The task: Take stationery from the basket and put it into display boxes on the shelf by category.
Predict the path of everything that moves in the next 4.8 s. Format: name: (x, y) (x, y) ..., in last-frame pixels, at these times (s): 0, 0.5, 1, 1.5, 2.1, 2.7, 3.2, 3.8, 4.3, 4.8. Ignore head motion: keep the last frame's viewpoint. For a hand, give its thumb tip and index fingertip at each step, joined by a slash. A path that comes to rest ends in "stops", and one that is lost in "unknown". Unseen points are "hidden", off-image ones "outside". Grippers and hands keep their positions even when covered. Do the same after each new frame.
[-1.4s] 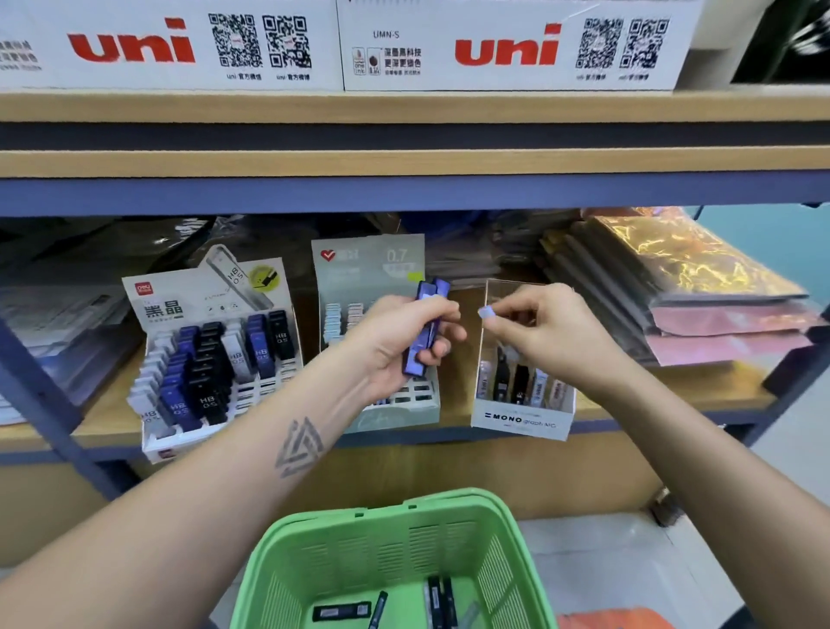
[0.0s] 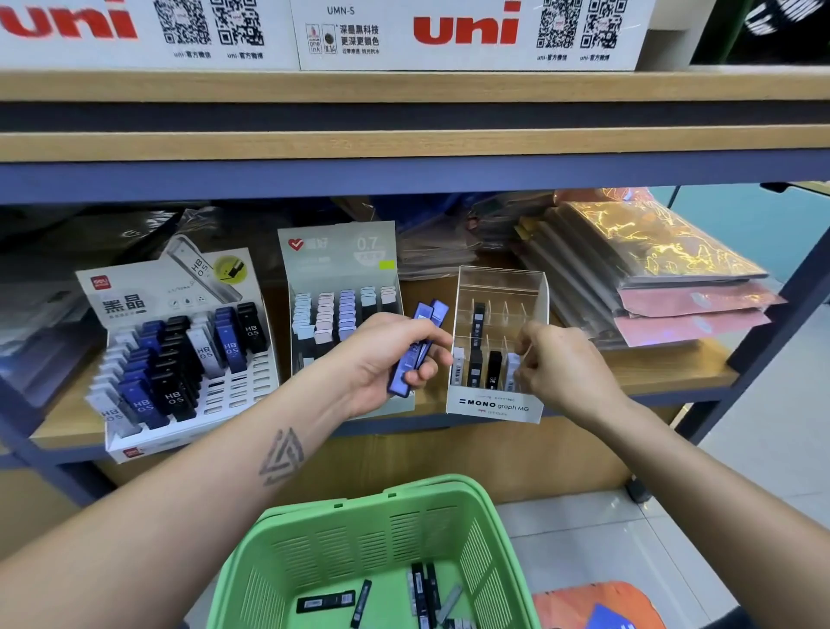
dark blue lead case: (423, 345) (425, 337) (381, 320) (270, 274) (186, 322) (190, 341) (197, 344) (148, 367) (148, 367) hidden
dark blue lead case: (409, 345) (412, 341) (376, 315) (286, 279) (180, 299) (164, 319) (170, 314) (191, 310) (236, 316) (251, 341)
left hand: (446, 342)/(447, 349) (437, 335)/(450, 334) (384, 317)/(397, 307) (285, 274)/(299, 262) (178, 306)/(175, 314) (111, 323)/(128, 327) (108, 322)/(126, 324) (124, 332)/(159, 324) (103, 311)/(134, 304) (136, 377)/(169, 355)
right hand: (525, 371)/(521, 358) (452, 305)/(442, 310) (401, 289)/(399, 280) (294, 317)/(301, 300) (243, 338)/(246, 322) (227, 312)/(208, 305) (233, 331)/(214, 331) (164, 292)/(151, 270) (200, 289)/(194, 277) (215, 336)/(209, 330)

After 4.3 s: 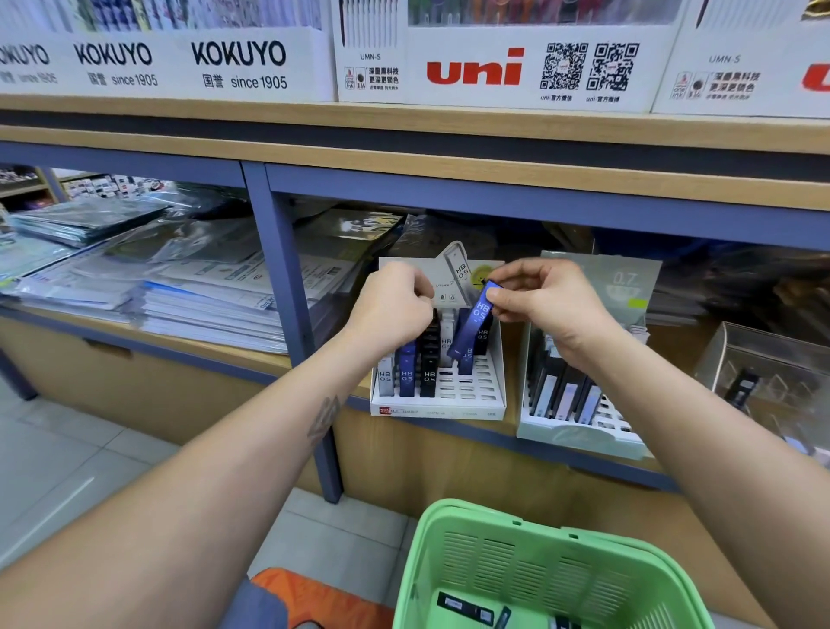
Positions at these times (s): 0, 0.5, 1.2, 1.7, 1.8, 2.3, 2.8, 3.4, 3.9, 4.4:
dark blue lead case: (471, 320) (468, 344) (467, 345) (453, 351) stops
left hand: (415, 297)/(431, 295) (407, 353)/(425, 341) (406, 351)/(433, 334) (486, 517)/(495, 498) (481, 560)/(491, 553) outside outside outside outside outside
right hand: (488, 295)/(490, 284) (474, 336)/(471, 330) (496, 334)/(477, 324) (554, 557)/(530, 554) (571, 613)/(544, 608) outside outside outside outside outside

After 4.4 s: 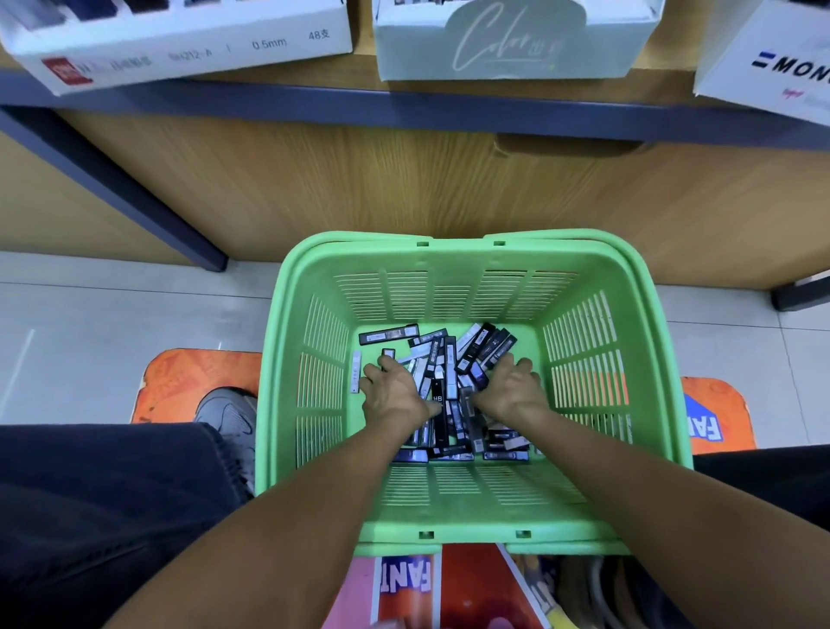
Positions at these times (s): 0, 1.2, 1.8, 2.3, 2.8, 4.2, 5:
bunch of lead cases: (428, 383) (430, 413) (428, 410) (429, 400) (442, 408) (420, 368) (427, 319)
long lead case with pale green cap: hidden hidden hidden hidden hidden (484, 379) (482, 287)
pale pink lead case: hidden hidden hidden (417, 349) hidden (441, 349) hidden
left hand: (436, 407)/(387, 366) (442, 384)/(417, 393) (458, 380)/(410, 379) (467, 380)/(411, 361) (468, 403)/(448, 372) (447, 354)/(432, 342) (508, 272)/(510, 276)
right hand: (467, 395)/(504, 360) (445, 404)/(452, 390) (442, 413)/(436, 396) (459, 391)/(442, 378) (453, 362)/(425, 337) (521, 387)/(525, 390) (551, 272)/(525, 258)

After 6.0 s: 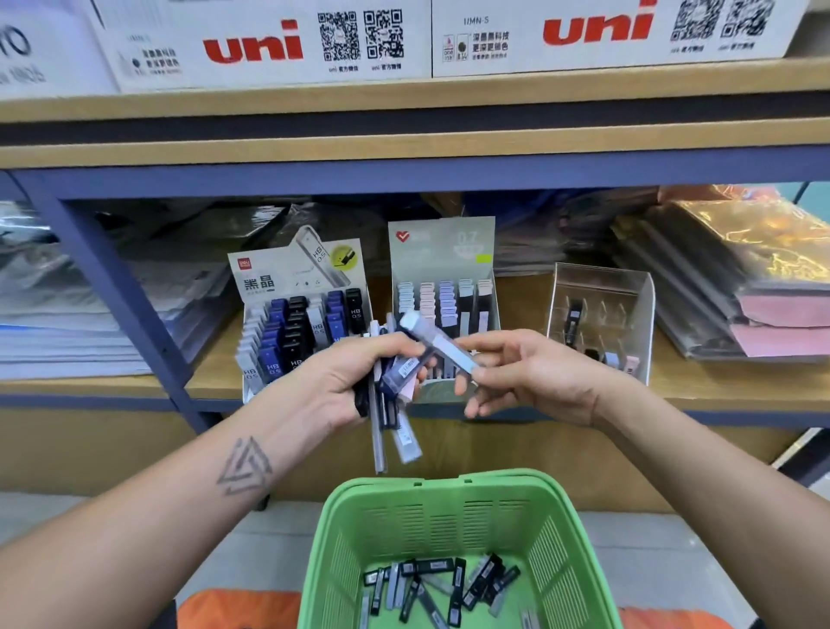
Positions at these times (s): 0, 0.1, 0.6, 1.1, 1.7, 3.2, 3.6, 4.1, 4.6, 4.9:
bunch of lead cases: (392, 386) (393, 383) (403, 348) (407, 349) (405, 348) (390, 331) (376, 328) (377, 332) (380, 321) (368, 314)
long lead case with pale green cap: (441, 344) (444, 342) (493, 297) (472, 312) (463, 320) (464, 328) (447, 353) hidden hidden hidden
translucent gray lead case: (403, 434) (406, 429) (417, 394) (420, 395) (419, 396) (411, 369) (399, 367) (401, 371) (407, 359) (415, 362)
translucent gray lead case: (409, 367) (407, 363) (418, 326) (421, 326) (421, 326) (401, 305) (389, 304) (391, 304) (391, 294) (372, 283)
pale pink lead case: (409, 388) (411, 381) (420, 348) (424, 348) (423, 350) hidden hidden hidden hidden hidden
left hand: (425, 361)/(430, 356) (427, 354)/(430, 350) (433, 320)/(439, 320) (437, 320)/(442, 320) (435, 321)/(440, 320) (411, 298)/(417, 297) (400, 295)/(407, 294) (403, 296)/(406, 294) (399, 280)/(406, 282) (383, 272)/(384, 273)
right hand: (471, 380)/(446, 357) (461, 377)/(443, 374) (496, 313)/(494, 246) (479, 294)/(477, 278) (472, 296)/(462, 288) (474, 314)/(460, 296) (448, 318)/(431, 300) (450, 318)/(435, 308) (406, 342)/(412, 321) (432, 366)/(412, 334)

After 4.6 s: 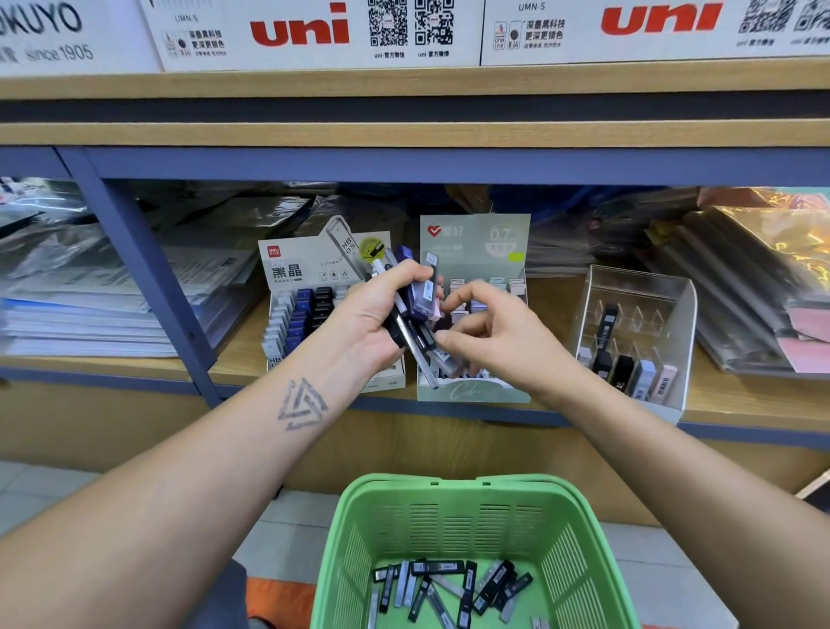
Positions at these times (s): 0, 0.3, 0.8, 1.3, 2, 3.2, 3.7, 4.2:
bunch of lead cases: (412, 315) (400, 307) (413, 320) (330, 312) (275, 316) (292, 323) (296, 330) (281, 325)
translucent gray lead case: (440, 355) (448, 359) (485, 334) (406, 334) (339, 325) (320, 341) hidden hidden
translucent gray lead case: (425, 288) (406, 276) (434, 298) (347, 289) (287, 284) (310, 305) (338, 306) (341, 318)
pale pink lead case: hidden hidden hidden hidden hidden hidden (315, 318) (298, 309)
left hand: (435, 275)/(441, 277) (418, 265)/(419, 266) (443, 290)/(447, 287) (352, 281)/(359, 278) (296, 277)/(299, 268) (320, 295)/(326, 291) (325, 305)/(327, 299) (305, 297)/(301, 292)
right hand: (440, 338)/(446, 317) (465, 364)/(445, 330) (487, 343)/(475, 296) (416, 295)/(402, 288) (350, 298)/(355, 303) (326, 263)/(323, 274) (352, 272)/(349, 268) (343, 297)/(335, 288)

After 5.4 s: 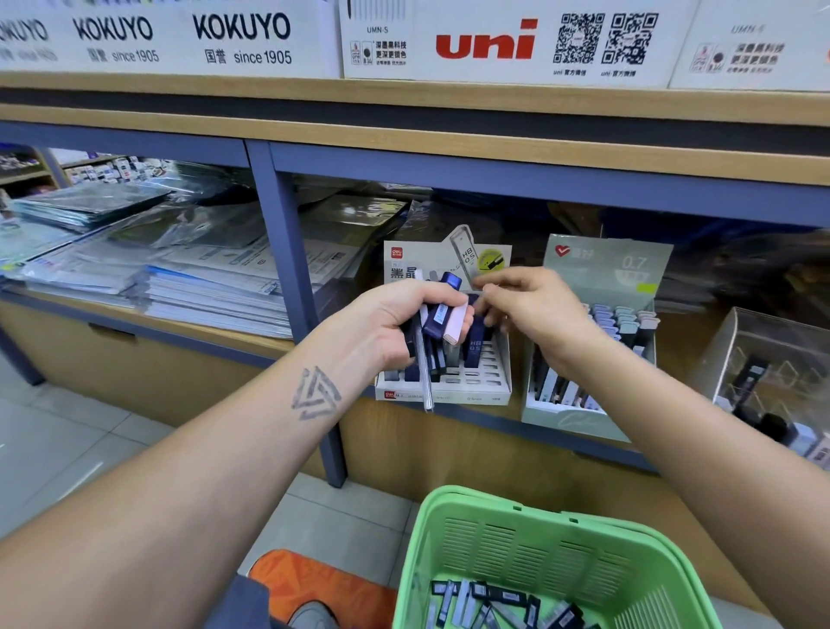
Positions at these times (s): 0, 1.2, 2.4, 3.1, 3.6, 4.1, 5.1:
bunch of lead cases: (433, 332) (609, 370) (715, 403) (720, 411) (712, 421) (712, 418) (714, 431)
pale pink lead case: (455, 322) (679, 345) (795, 410) outside outside (817, 396) outside
left hand: (466, 311)/(469, 314) (660, 356)/(659, 359) (778, 385)/(767, 385) (785, 397)/(772, 395) (787, 414)/(763, 412) (783, 409)/(761, 404) (787, 427)/(770, 422)
right hand: (488, 292)/(473, 287) (712, 345)/(704, 323) (812, 451)/(781, 364) outside (803, 424)/(816, 415) outside outside

